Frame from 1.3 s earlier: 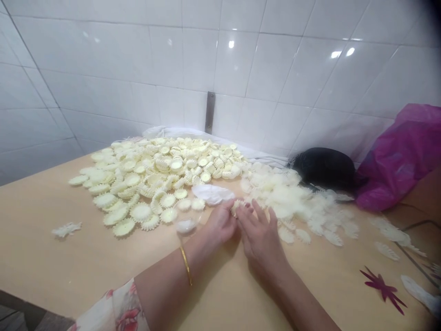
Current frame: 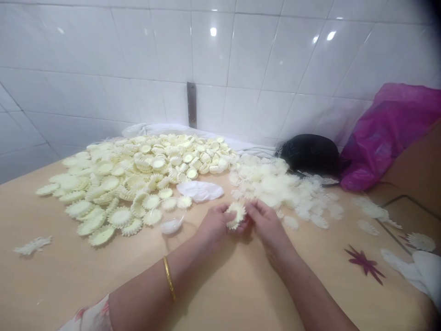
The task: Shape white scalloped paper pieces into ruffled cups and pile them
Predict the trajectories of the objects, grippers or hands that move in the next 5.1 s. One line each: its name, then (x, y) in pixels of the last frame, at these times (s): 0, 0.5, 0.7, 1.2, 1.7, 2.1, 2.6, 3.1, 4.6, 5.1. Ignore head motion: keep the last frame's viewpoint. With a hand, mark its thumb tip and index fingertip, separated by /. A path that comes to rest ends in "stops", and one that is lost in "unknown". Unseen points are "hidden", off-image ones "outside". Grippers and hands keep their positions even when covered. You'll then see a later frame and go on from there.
stack of cream scalloped paper pieces: (236, 216) (237, 220) (236, 221) (233, 221) (231, 219) (227, 213) (232, 217) (233, 221) (233, 216) (233, 216)
left hand: (242, 215)/(243, 206) (249, 213)/(246, 213) (249, 215)/(246, 217) (239, 203)/(243, 211) (240, 210)/(239, 211) (237, 208)/(233, 207) (240, 209)/(237, 212) (241, 201)/(235, 215) (246, 210)/(243, 215) (248, 211)/(243, 211)
right hand: (246, 201)/(248, 213) (239, 207)/(243, 218) (241, 208)/(247, 223) (240, 207)/(244, 214) (245, 208)/(244, 215) (260, 197)/(261, 205) (258, 198)/(255, 199) (239, 212)/(239, 214) (239, 212)/(240, 212) (243, 206)/(245, 219)

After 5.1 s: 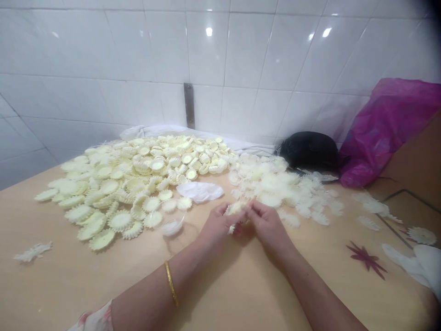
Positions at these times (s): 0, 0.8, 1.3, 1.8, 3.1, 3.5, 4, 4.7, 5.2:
stack of cream scalloped paper pieces: (234, 216) (236, 214) (236, 215) (233, 218) (227, 217) (222, 214) (230, 225) stops
cream ruffled paper cup: hidden hidden hidden (238, 214) (253, 208) (237, 236) (238, 241) stops
left hand: (248, 211)/(243, 211) (246, 216)/(243, 208) (238, 206)/(236, 203) (236, 202)/(238, 199) (236, 207)/(232, 199) (230, 201)/(225, 199) (245, 211)/(242, 209) (241, 216)/(237, 204) (240, 203)/(243, 210)
right hand: (243, 206)/(246, 219) (245, 204)/(249, 217) (240, 208)/(243, 214) (241, 206)/(245, 216) (254, 196)/(259, 211) (235, 222)/(239, 234) (245, 205)/(247, 216) (243, 207)/(247, 216) (241, 210)/(241, 212)

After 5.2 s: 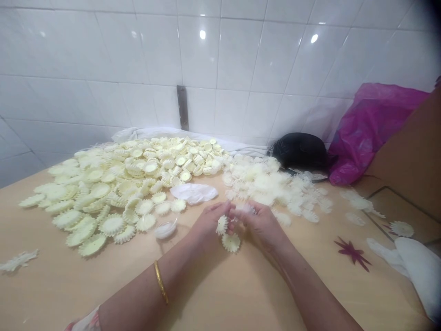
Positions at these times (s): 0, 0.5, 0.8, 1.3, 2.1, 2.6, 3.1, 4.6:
stack of cream scalloped paper pieces: (222, 225) (219, 225) (215, 221) (216, 223) (225, 226) (230, 218) (226, 222) (232, 217)
cream ruffled paper cup: (232, 242) (232, 242) (232, 242) (232, 242) (235, 214) hidden hidden hidden
thin white scalloped paper piece: (243, 210) (234, 210) (248, 202) (265, 200) hidden hidden hidden hidden
left hand: (233, 203)/(235, 210) (234, 212)/(226, 212) (227, 208)/(220, 208) (228, 205)/(224, 208) (235, 202)/(236, 212) (237, 211)/(225, 220) (234, 202)/(228, 216) (240, 217)/(233, 219)
right hand: (233, 211)/(233, 213) (238, 206)/(244, 217) (250, 197)/(258, 210) (259, 198)/(259, 195) (238, 209)/(241, 215) (234, 207)/(231, 216) (228, 221)/(227, 216) (243, 202)/(246, 213)

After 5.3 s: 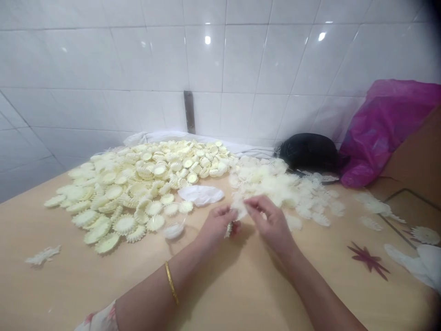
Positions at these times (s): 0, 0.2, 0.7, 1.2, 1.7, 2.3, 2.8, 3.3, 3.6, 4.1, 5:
stack of cream scalloped paper pieces: (229, 227) (232, 227) (230, 230) (225, 225) (238, 219) (236, 221) (238, 222) (237, 218) (238, 220) (233, 221) (232, 223)
thin white scalloped paper piece: (240, 211) (243, 215) (244, 216) (268, 206) (261, 205) hidden hidden hidden hidden hidden hidden
left hand: (245, 210)/(240, 216) (247, 214)/(240, 222) (244, 212)/(238, 221) (239, 208)/(231, 216) (247, 217)/(239, 205) (245, 209)/(240, 219) (241, 204)/(243, 219) (238, 201)/(239, 214) (246, 211)/(241, 216) (246, 218)/(240, 209) (239, 203)/(239, 213)
right hand: (248, 206)/(244, 206) (246, 206)/(242, 207) (247, 207)/(249, 218) (274, 198)/(268, 203) (263, 199)/(260, 199) (251, 202)/(249, 208) (243, 214)/(246, 210) (243, 210)/(246, 215) (245, 205)/(248, 217) (249, 203)/(254, 214) (245, 207)/(261, 223)

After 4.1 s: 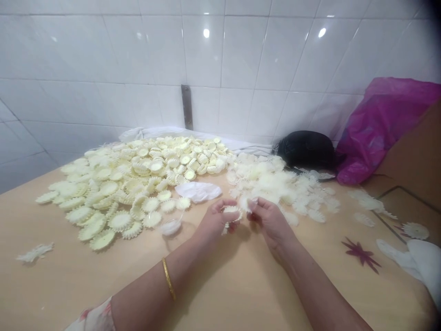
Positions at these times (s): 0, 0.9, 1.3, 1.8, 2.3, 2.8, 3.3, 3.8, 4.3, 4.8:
stack of cream scalloped paper pieces: (230, 218) (229, 220) (224, 226) (223, 207) (228, 210) (227, 212) (236, 217) (226, 219) (232, 215) (231, 218)
thin white scalloped paper piece: (245, 205) (248, 211) (242, 214) (255, 201) (260, 198) (252, 208) (244, 211) (258, 202) (253, 200) hidden
left hand: (243, 214)/(237, 206) (236, 200)/(236, 210) (239, 209)/(232, 212) (229, 200)/(223, 204) (236, 205)/(231, 207) (235, 208)/(234, 211) (241, 204)/(239, 213) (238, 206)/(228, 212) (242, 211)/(236, 205) (241, 209)/(233, 215)
right hand: (246, 200)/(251, 211) (242, 203)/(258, 220) (236, 216)/(251, 223) (256, 195)/(263, 211) (252, 196)/(265, 212) (252, 196)/(252, 206) (243, 201)/(255, 217) (256, 194)/(262, 208) (255, 197)/(254, 196) (247, 198)/(246, 202)

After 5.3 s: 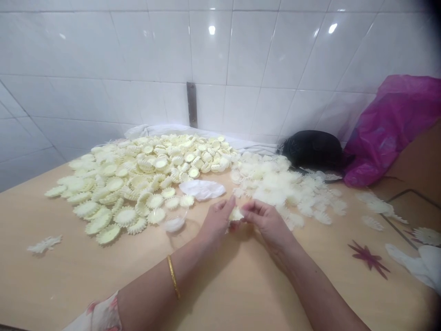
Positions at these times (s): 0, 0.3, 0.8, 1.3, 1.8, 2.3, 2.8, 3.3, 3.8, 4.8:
stack of cream scalloped paper pieces: (236, 215) (235, 213) (237, 214) (232, 219) (232, 222) (232, 222) (228, 222) (231, 221) stops
thin white scalloped paper piece: hidden hidden hidden (255, 202) (247, 206) (245, 210) (241, 207) (244, 208) (244, 209) (247, 211)
left hand: (239, 197)/(237, 210) (243, 209)/(241, 210) (249, 211)/(241, 212) (246, 211)/(242, 208) (248, 214)/(244, 214) (246, 205)/(244, 209) (241, 207)/(238, 209) (244, 208)/(240, 211) (248, 209)/(243, 211) (246, 212)/(242, 206)
right hand: (240, 209)/(244, 213) (245, 203)/(249, 210) (241, 209)/(242, 214) (253, 198)/(256, 208) (251, 198)/(246, 208) (245, 204)/(247, 215) (247, 203)/(247, 214) (246, 202)/(248, 214) (245, 208)/(250, 217) (250, 200)/(254, 213)

